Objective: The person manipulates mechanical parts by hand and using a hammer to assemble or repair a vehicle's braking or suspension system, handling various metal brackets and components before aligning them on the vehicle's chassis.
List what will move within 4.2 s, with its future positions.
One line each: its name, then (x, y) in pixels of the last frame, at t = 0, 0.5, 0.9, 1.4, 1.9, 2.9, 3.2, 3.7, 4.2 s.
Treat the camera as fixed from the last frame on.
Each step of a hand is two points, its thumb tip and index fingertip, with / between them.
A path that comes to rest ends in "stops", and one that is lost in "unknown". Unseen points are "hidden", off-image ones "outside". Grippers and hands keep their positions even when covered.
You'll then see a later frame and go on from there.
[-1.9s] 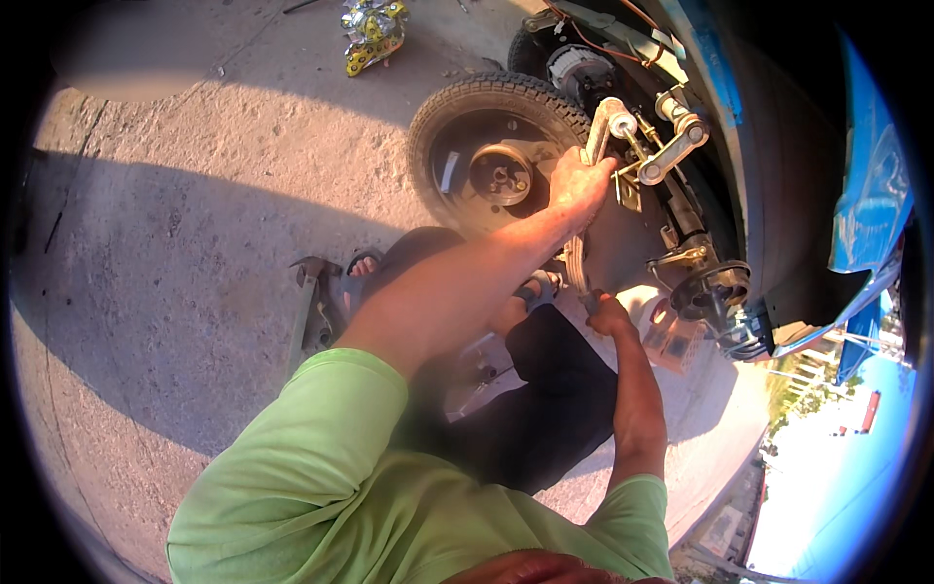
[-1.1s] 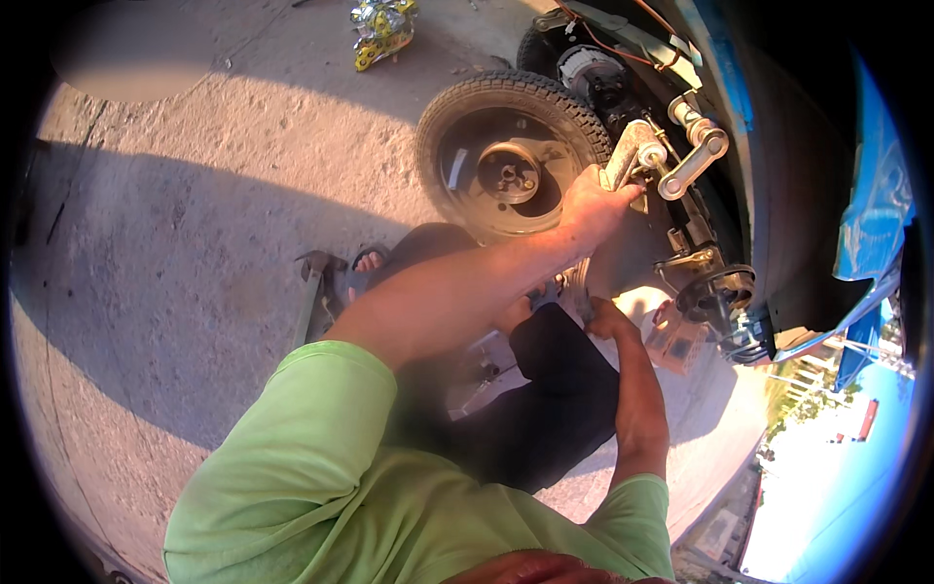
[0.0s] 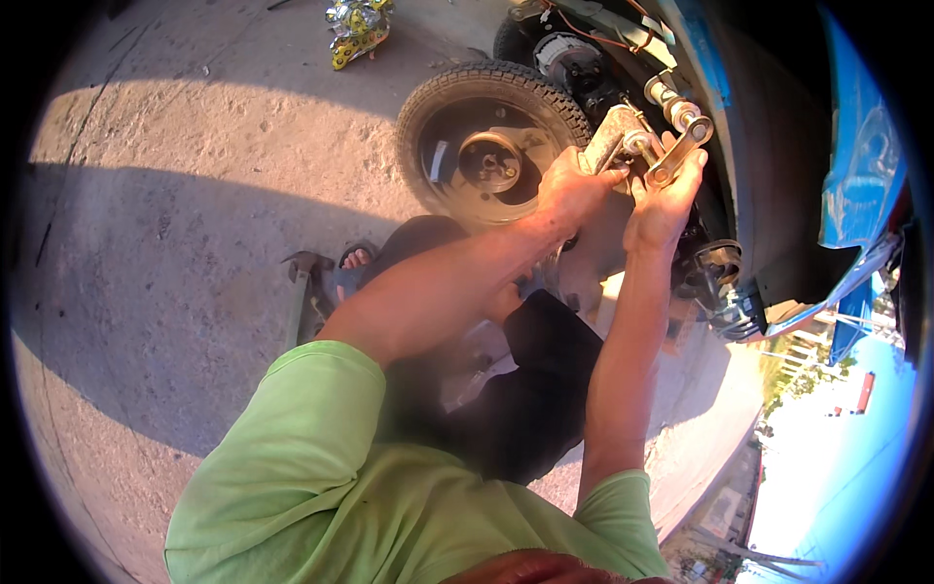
spring shackle with two bolts: (679, 152) (662, 134) (656, 130) (641, 117) (644, 111) (656, 114) (649, 113) (645, 114) (632, 107)
left hand: (619, 175)/(594, 168) (614, 190)/(591, 174) (621, 195)/(593, 172) (619, 198)/(592, 171) (614, 193)/(590, 177) (607, 192)/(586, 177) (601, 185)/(578, 167) stops
right hand: (710, 162)/(671, 131) (708, 149)/(637, 114) (712, 154)/(646, 119) (706, 158)/(643, 120) (709, 142)/(633, 116) (718, 136)/(626, 113) (710, 123)/(619, 108) (710, 126)/(621, 108) (715, 129)/(629, 111)

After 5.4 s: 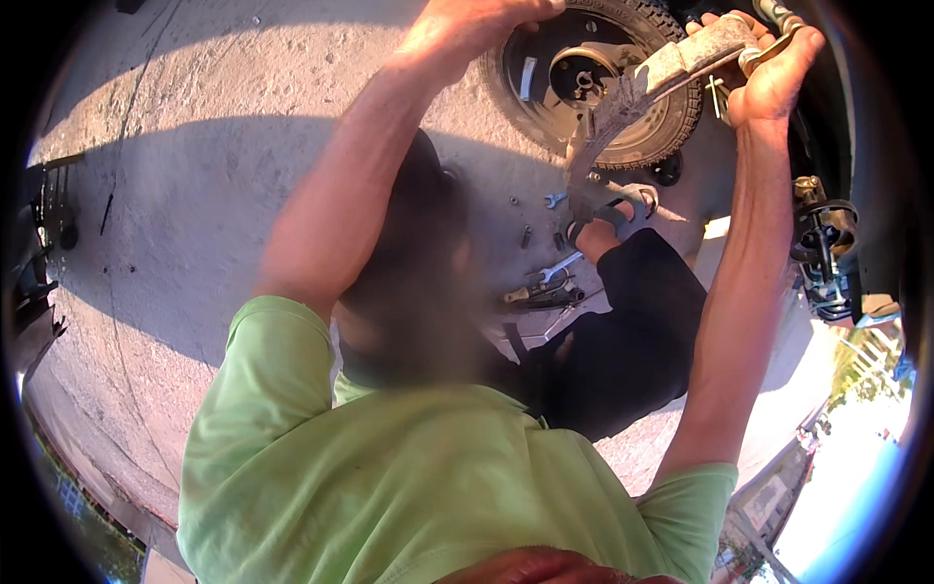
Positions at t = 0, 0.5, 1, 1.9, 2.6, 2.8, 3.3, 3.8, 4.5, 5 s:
curved steel leaf spring: (630, 93) (619, 119) (620, 114) (622, 106) (624, 110) (626, 116) (627, 114) (626, 112) (625, 103) (621, 102)
claw hammer: hidden hidden hidden (373, 213) (332, 220) (333, 218) (335, 226) stops
left hand: outside (532, 11)/(518, 10) outside (378, 238)/(365, 240) (345, 248)/(330, 244) (354, 246)/(345, 240) (409, 254)/(404, 248) (481, 246)/(476, 240) (399, 262)/(394, 258) (398, 259)/(394, 255)
right hand: (814, 41)/(732, 14) (828, 43)/(746, 33) unknown

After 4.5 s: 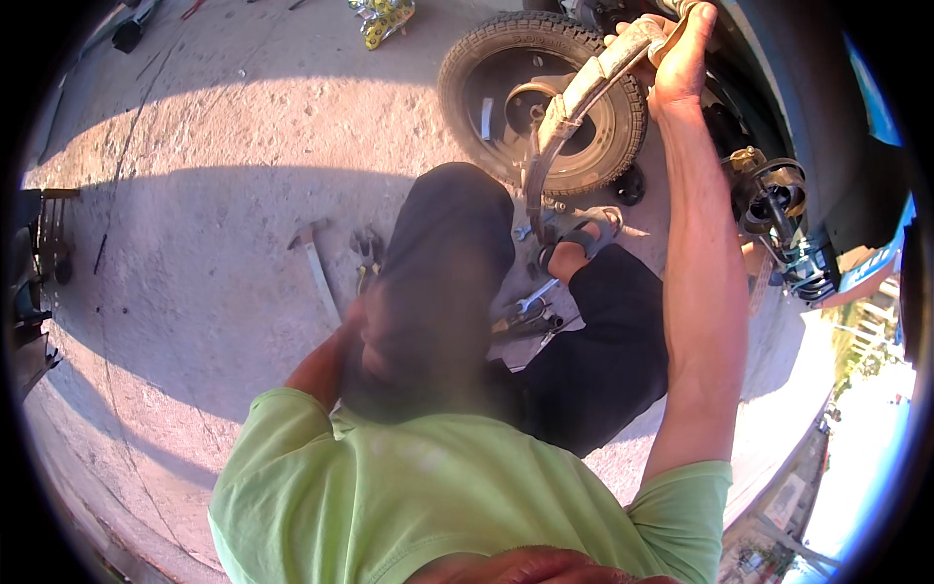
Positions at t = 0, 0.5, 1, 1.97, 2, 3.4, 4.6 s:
flat two-hole shackle plate: hidden hidden hidden hidden hidden (609, 244) (584, 237)
left hand: (382, 306)/(377, 303) (381, 304)/(377, 300) (379, 302)/(377, 301) (311, 204)/(315, 198) (307, 189)/(311, 181) (544, 259)/(548, 233) (547, 272)/(555, 244)
right hand: (719, 11)/(657, 24) (722, 22)/(647, 20) (721, 25)/(651, 21) (577, 296)/(574, 301) (573, 302)/(572, 306) (544, 309)/(544, 312) (526, 215)/(530, 198)

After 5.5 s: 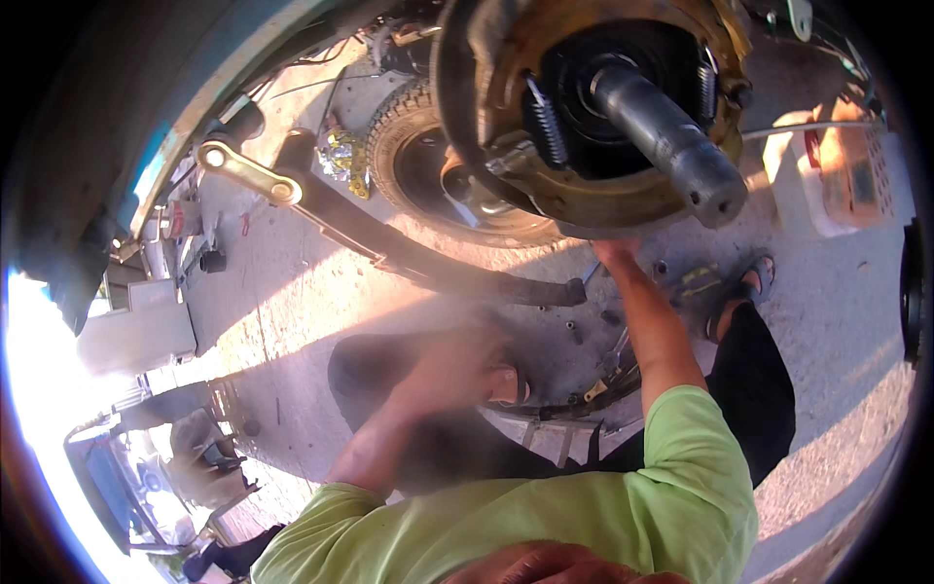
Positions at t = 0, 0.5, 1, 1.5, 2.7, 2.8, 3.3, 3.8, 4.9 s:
curved steel leaf spring: (401, 255) (401, 255) (425, 278) (412, 264) (387, 276) (385, 275) (400, 259) stops
flat two-hole shackle plate: (593, 272) (597, 258) (640, 312) (461, 458) (391, 514) (369, 533) (339, 494) (317, 351) (295, 404)
left hand: (503, 375)/(507, 340) (519, 377)/(518, 340) (485, 358)/(486, 325) (471, 352)/(468, 323) (490, 368)/(504, 339) (501, 373)/(514, 347) (465, 326)/(477, 317) (375, 241)/(374, 229) (394, 278)/(394, 261)
right hand: (599, 230)/(609, 221) (619, 237)/(627, 233) (677, 252)/(683, 251) (583, 331)/(590, 326) (549, 359)/(550, 353) (545, 364)/(545, 357) (550, 369)/(552, 358) (557, 363)/(561, 350) (568, 356)/(572, 344)

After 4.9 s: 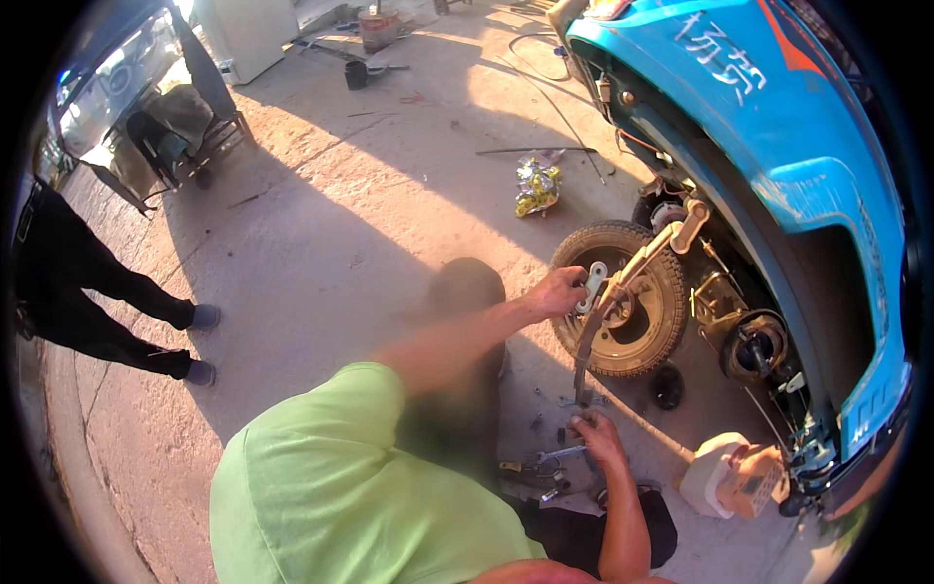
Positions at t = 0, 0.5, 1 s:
curved steel leaf spring: (609, 296) (609, 296) (640, 283)
flat two-hole shackle plate: (591, 286) (625, 227) (681, 219)
left hand: (584, 293)/(583, 286) (619, 236)/(622, 232) (673, 227)/(679, 226)
right hand: (574, 420)/(574, 418) (643, 369)/(636, 369) (740, 237)/(719, 234)

